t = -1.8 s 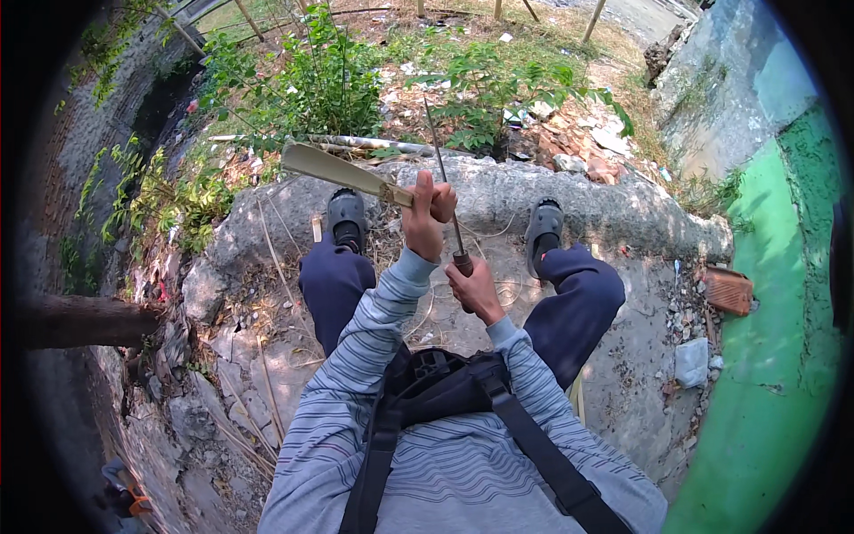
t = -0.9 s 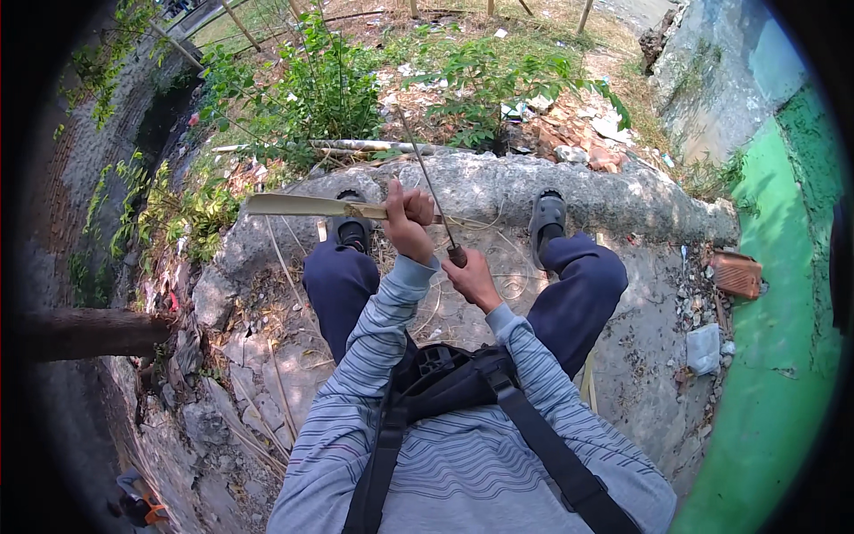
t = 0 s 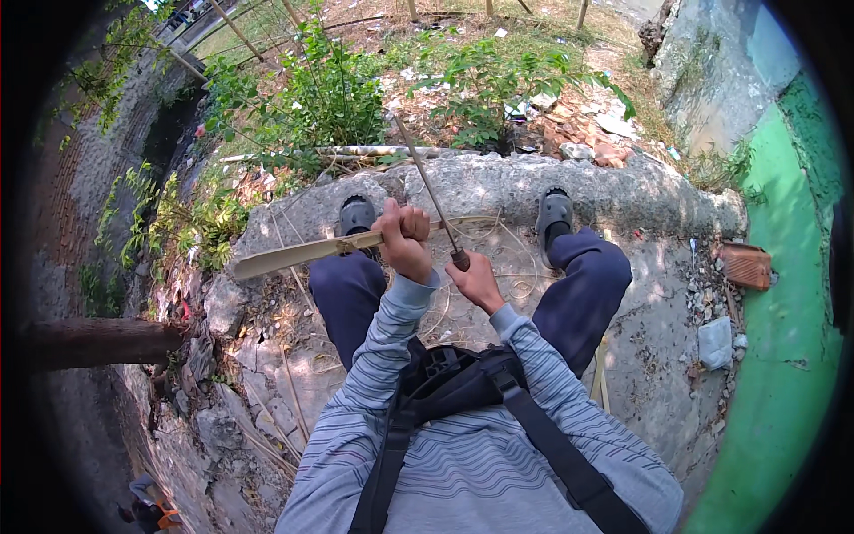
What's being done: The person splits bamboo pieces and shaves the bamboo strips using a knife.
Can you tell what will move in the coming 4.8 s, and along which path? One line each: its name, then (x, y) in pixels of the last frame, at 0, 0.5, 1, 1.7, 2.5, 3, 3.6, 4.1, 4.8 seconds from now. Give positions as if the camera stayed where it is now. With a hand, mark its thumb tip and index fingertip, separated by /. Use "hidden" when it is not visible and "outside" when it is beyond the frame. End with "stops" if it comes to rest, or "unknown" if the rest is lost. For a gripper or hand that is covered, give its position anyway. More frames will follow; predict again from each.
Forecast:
long knife with wooden handle: (431, 194) (448, 214) (462, 224) (394, 209) (389, 211) (405, 204) (373, 222) (415, 213) (475, 114)
long bamboo strip: (371, 239) (368, 250) (305, 259) (346, 284) (344, 284) (330, 292) (323, 297) (295, 278) (378, 230)
left hand: (388, 201)/(399, 235) (372, 213)/(386, 248) (289, 226)/(315, 258) (353, 242)/(366, 272) (332, 252)/(353, 281) (327, 256)/(348, 286) (309, 260)/(334, 291) (245, 264)/(273, 294) (286, 286)/(315, 267)
right hand: (447, 264)/(458, 268) (448, 262)/(457, 269) (457, 261)/(461, 269) (429, 279)/(439, 281) (430, 275)/(442, 278) (430, 272)/(442, 274) (424, 282)/(437, 280) (439, 272)/(450, 280) (435, 187)/(457, 190)

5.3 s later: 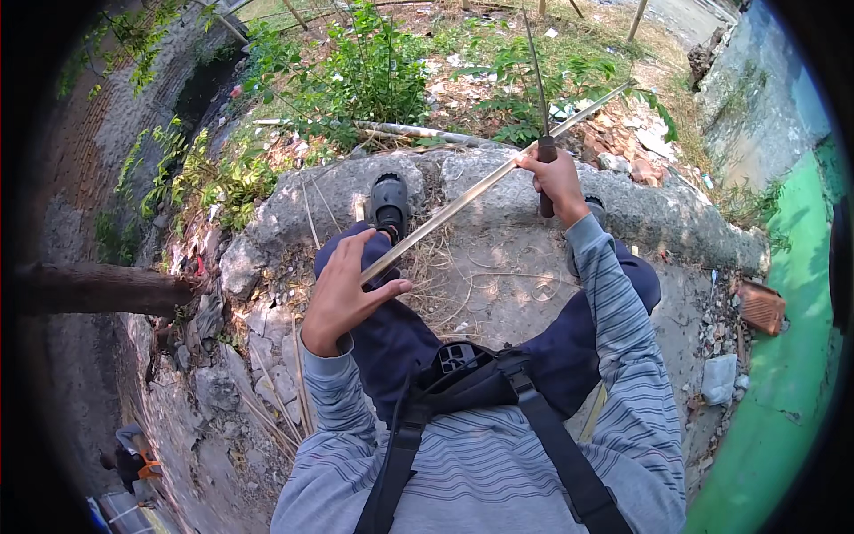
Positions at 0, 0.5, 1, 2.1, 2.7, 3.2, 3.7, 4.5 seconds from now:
long knife with wooden handle: (543, 109) (566, 110) (469, 134) (411, 207) (410, 211) (416, 204) stops
long bamboo strip: (467, 198) (476, 196) (491, 132) (479, 124) (469, 123) (467, 128) (495, 156) (507, 147)
left hand: (398, 283)/(373, 233) (376, 293)/(363, 287) (447, 244)/(441, 253) (483, 236)/(464, 227) (459, 234)/(455, 239) (460, 239)/(462, 240) (459, 245)/(464, 246) (475, 247)/(465, 247)
right hand: (517, 158)/(531, 160) (540, 144)/(552, 153) (499, 212)/(511, 215) (482, 250)/(485, 239) (481, 247)/(485, 234) (483, 250)/(482, 235) (484, 256)/(484, 243) (476, 248)/(484, 243)

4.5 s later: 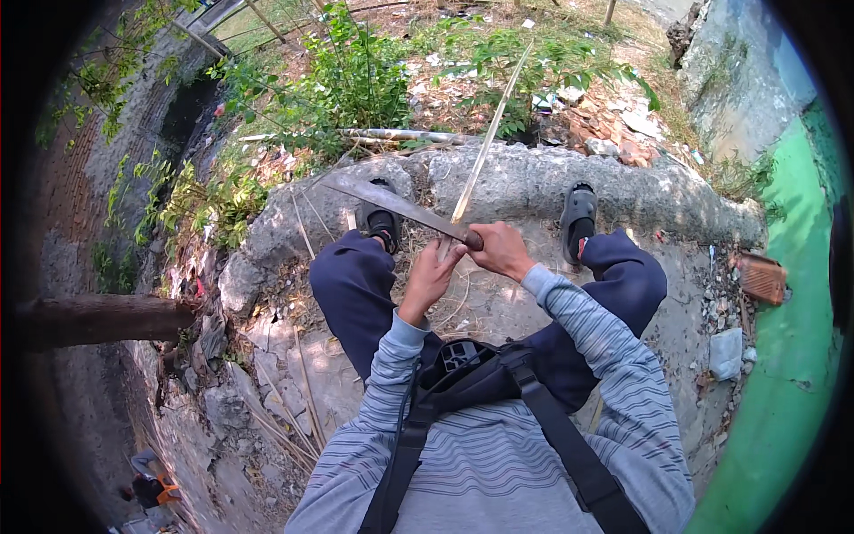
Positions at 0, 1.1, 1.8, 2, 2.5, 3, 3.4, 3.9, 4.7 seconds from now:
long knife with wooden handle: (406, 208) (398, 221) (399, 209) (397, 210) (392, 226) (391, 229) (395, 217) (394, 231) (393, 232)
long bamboo strip: (487, 143) (474, 144) (467, 144) (465, 146) (463, 148) (459, 155) (461, 144) (455, 151) (451, 153)
left hand: (465, 245)/(455, 247) (440, 247)/(447, 260) (438, 242)/(443, 256) (435, 245)/(441, 256) (435, 249)/(441, 262) (437, 249)/(443, 261) (436, 253)/(443, 266) stops
right hand: (466, 247)/(474, 241) (467, 254)/(469, 248) (464, 251)/(465, 245) (464, 247)/(464, 240) (463, 258)/(465, 251) (462, 261)/(462, 256) (465, 254)/(464, 248) (465, 260)/(463, 252) (464, 265)/(461, 256)

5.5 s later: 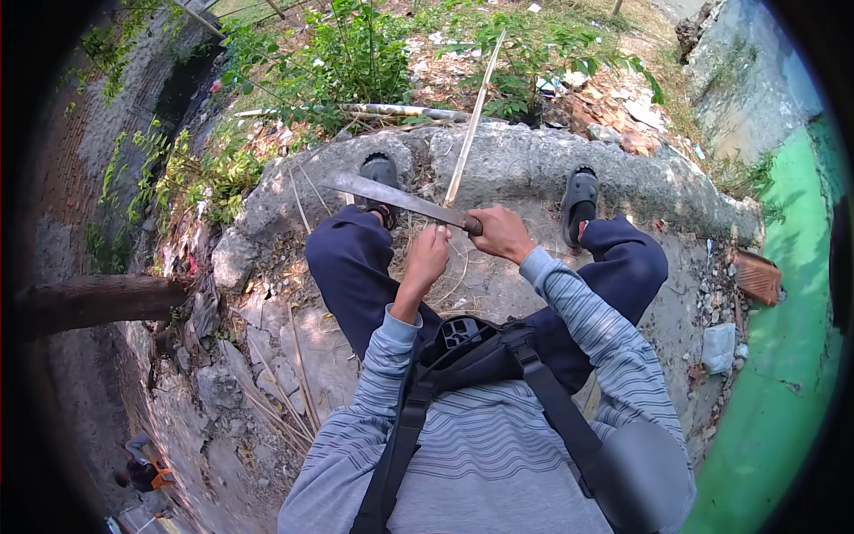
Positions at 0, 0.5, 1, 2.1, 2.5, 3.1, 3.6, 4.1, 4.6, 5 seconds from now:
long knife with wooden handle: (403, 200) (405, 201) (401, 201) (408, 187) (409, 189) (402, 198) (408, 192) (420, 182) (420, 185) (408, 200)

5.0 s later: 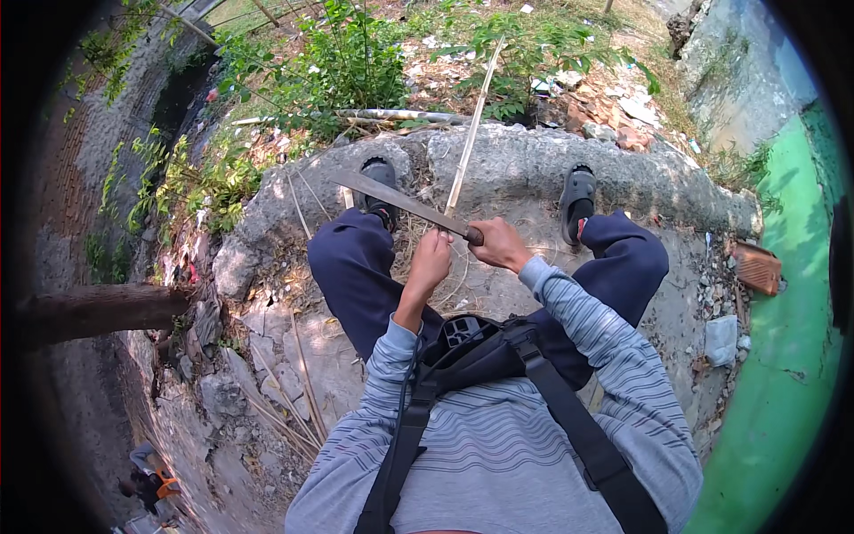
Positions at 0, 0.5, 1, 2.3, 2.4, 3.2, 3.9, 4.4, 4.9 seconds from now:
long knife with wooden handle: (408, 204) (410, 196) (426, 173) (443, 188) (451, 189) (453, 193) (445, 195) (415, 177) (417, 176)
long bamboo strip: (471, 139) (460, 153) (469, 145) (467, 204) (471, 209) (464, 215) (402, 220) (417, 203) (378, 213)
left hand: (442, 232)/(448, 241) (441, 233)/(448, 243) (447, 238)/(453, 248) (435, 285)/(439, 292) (436, 291)/(438, 298) (417, 305)/(425, 310) (400, 310)/(307, 204) (329, 227)/(371, 236) (297, 225)/(342, 240)
right hand: (473, 241)/(474, 236) (468, 237)/(468, 232) (481, 219)/(483, 216) (488, 234)/(493, 231) (494, 234)/(499, 231) (489, 238)/(493, 236) (441, 239)/(456, 242) (446, 248)/(459, 253) (446, 238)/(458, 242)

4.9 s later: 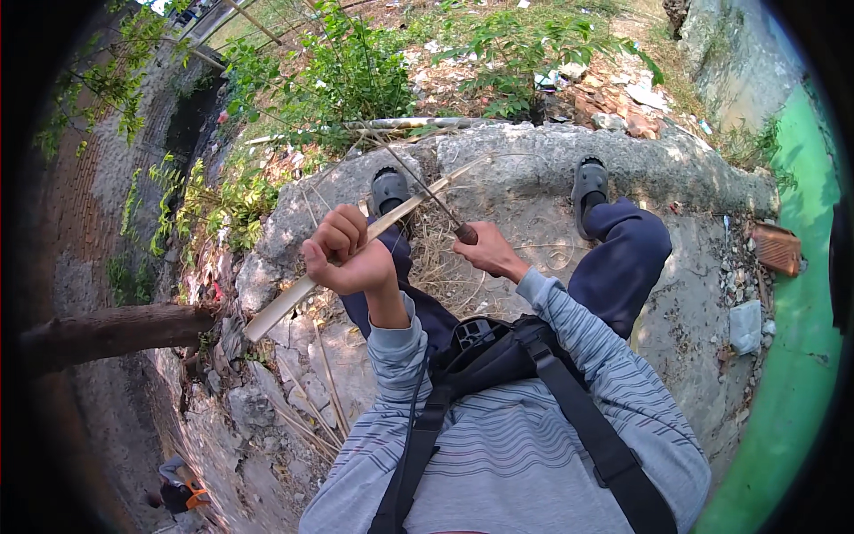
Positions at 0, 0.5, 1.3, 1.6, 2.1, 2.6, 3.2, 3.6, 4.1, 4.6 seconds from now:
long knife with wooden handle: (422, 186) (364, 200) (369, 198) (353, 204) (369, 194) (373, 204) (366, 194) (330, 218) (315, 224) (339, 197)
long bamboo strip: (376, 228) (381, 240) (392, 233) (398, 233) (400, 239) (399, 242) (376, 257) (381, 237) (388, 236) (404, 227)
left hand: (299, 246)/(345, 257) (354, 230)/(309, 224) (277, 348)/(335, 281) (279, 344)/(342, 286) (288, 353)/(346, 291) (286, 349)/(349, 293) (259, 403)/(313, 349) (247, 344)/(316, 347) (259, 347)/(329, 349) (265, 331)/(334, 337)
right hand: (455, 245)/(468, 247) (437, 280)/(453, 274) (444, 288)/(461, 282) (438, 293)/(452, 288) (444, 281)/(461, 277) (448, 277)/(459, 272) (444, 275)/(457, 267) (424, 310)/(442, 300) (420, 305)/(431, 298) (429, 288)/(439, 283)

